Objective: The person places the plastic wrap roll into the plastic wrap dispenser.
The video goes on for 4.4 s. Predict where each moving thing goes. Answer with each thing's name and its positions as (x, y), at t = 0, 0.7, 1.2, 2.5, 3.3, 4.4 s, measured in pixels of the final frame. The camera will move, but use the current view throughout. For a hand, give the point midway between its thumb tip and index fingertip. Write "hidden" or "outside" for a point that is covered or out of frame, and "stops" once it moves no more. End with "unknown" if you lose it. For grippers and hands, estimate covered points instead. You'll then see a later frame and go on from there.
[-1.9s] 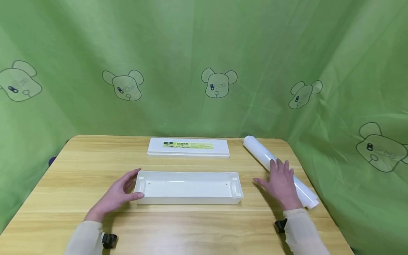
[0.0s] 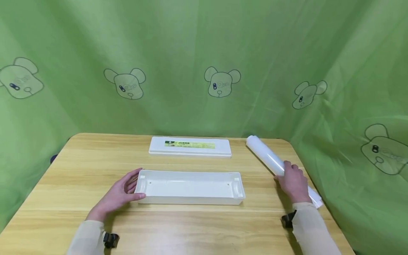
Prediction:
roll of plastic wrap: (282, 170) (281, 170) (279, 168) (267, 166) (259, 163) (251, 163)
right hand: (289, 170) (289, 170) (286, 167) (275, 163) (266, 161) (259, 160)

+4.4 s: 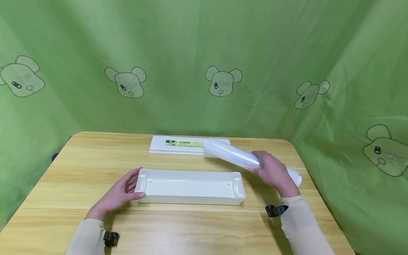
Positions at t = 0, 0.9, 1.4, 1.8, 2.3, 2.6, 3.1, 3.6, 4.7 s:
roll of plastic wrap: (252, 163) (247, 162) (243, 162) (236, 163) (228, 165) (224, 167) (217, 170) (210, 173) (199, 178)
right hand: (260, 160) (255, 160) (252, 160) (246, 162) (238, 164) (235, 166) (229, 168) (224, 171) (213, 177)

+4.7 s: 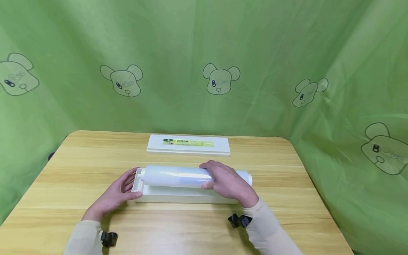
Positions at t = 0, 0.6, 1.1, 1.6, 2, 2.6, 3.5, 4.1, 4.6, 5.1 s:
roll of plastic wrap: (196, 177) (190, 180) (187, 181) (187, 182) stops
right hand: (211, 176) (205, 178) (202, 179) (201, 181) (201, 182) (202, 181) (202, 182) (203, 181) (206, 171) (213, 161)

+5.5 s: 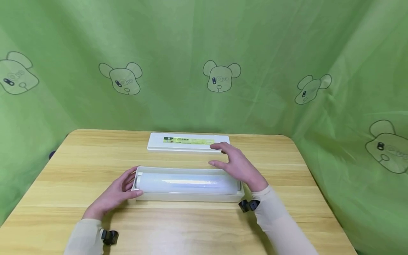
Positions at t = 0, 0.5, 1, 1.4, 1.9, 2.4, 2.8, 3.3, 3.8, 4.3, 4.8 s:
right hand: (220, 154) (227, 148) (234, 146) (236, 145) (237, 143) (236, 142) (235, 143) stops

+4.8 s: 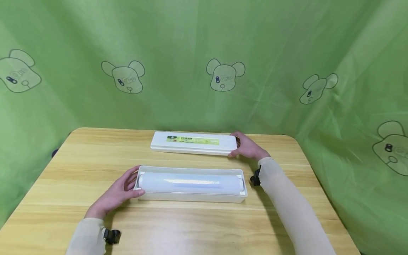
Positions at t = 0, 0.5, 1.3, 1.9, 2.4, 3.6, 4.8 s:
white dispenser lid with green label: (194, 142) (194, 143) (195, 141) (196, 144) (196, 145) (195, 151) (194, 156)
right hand: (239, 146) (241, 146) (245, 146) (246, 148) (248, 149) (250, 154) (249, 158)

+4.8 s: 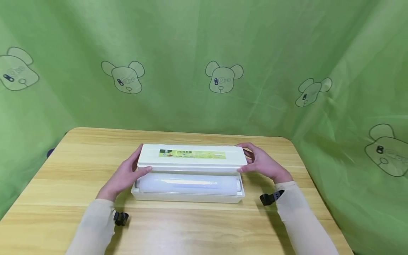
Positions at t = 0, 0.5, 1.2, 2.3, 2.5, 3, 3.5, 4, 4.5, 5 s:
white dispenser lid with green label: (193, 157) (191, 158) (191, 160) (190, 163) (189, 164) (189, 168) (189, 171) (189, 173) stops
left hand: (157, 155) (156, 155) (155, 157) (152, 161) (151, 163) (150, 168) (149, 171) (150, 172) stops
right hand: (247, 158) (245, 160) (246, 160) (247, 165) (246, 166) (247, 170) (247, 172) (247, 175) stops

